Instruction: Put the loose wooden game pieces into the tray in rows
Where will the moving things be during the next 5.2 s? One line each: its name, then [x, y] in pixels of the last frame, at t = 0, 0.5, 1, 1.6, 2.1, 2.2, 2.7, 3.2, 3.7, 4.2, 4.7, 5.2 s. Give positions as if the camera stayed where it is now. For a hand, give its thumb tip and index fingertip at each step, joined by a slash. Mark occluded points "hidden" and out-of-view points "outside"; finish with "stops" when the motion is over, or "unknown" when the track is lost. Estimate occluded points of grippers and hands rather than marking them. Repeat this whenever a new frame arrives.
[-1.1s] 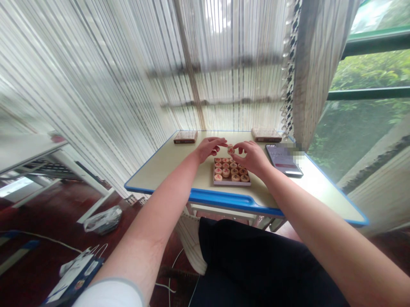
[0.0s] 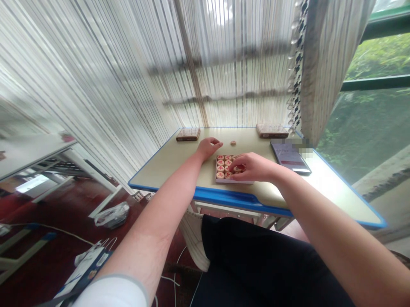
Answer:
left hand: [222, 143]/[220, 144] [223, 144]/[220, 145] [224, 145]/[220, 147] [224, 146]/[221, 147] [224, 146]/[221, 147] [224, 146]/[221, 147] [224, 146]/[221, 147] [221, 145]/[222, 141] [218, 144]/[222, 142] [224, 140]/[220, 143] [232, 139]/[234, 145] [231, 146]/[230, 145]
right hand: [232, 177]/[230, 175] [234, 175]/[232, 179] [231, 177]/[233, 179] [228, 177]/[232, 178] [232, 176]/[231, 178] [233, 174]/[232, 177] [241, 173]/[237, 175] [242, 169]/[235, 172] [249, 147]/[245, 146] [247, 145]/[245, 146] [248, 141]/[244, 149] [248, 142]/[244, 151]

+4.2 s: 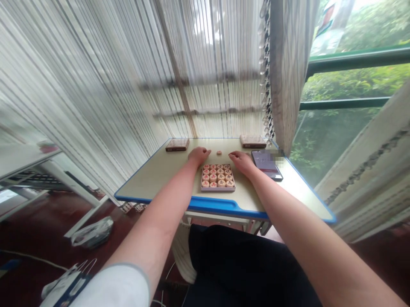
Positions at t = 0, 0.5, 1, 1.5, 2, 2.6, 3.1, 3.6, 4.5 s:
round wooden game piece: [219, 153] [218, 155] [215, 156] [212, 154] [209, 153] [211, 154] [207, 152] [204, 168] [211, 179]
left hand: [211, 151]/[208, 154] [217, 150]/[220, 155] [217, 157]/[216, 155] [213, 158]/[214, 153] [211, 153]/[210, 150] [212, 155]/[213, 152] [209, 153]/[209, 150] [206, 171]/[206, 165] [215, 187]/[216, 185]
right hand: [230, 156]/[229, 156] [231, 152]/[228, 159] [231, 153]/[228, 161] [229, 159]/[228, 158] [229, 158]/[228, 158] [229, 155]/[228, 157] [229, 156]/[228, 158] [230, 158]/[230, 160] [242, 168]/[235, 174]

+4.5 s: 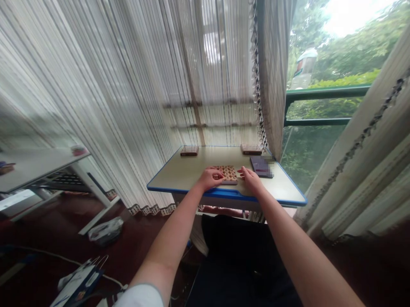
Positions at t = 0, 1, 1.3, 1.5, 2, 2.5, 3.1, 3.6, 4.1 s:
left hand: [223, 180]/[224, 179] [222, 177]/[221, 177] [222, 177]/[221, 177] [222, 177]/[222, 177] [218, 175]/[219, 172] [220, 183]/[217, 165] stops
right hand: [242, 167]/[237, 172] [238, 173]/[236, 173] [238, 173]/[235, 174] [237, 173]/[236, 174] [238, 175]/[235, 174] [238, 176]/[236, 169] [234, 173]/[235, 165] [234, 173]/[234, 167] [231, 180]/[234, 167]

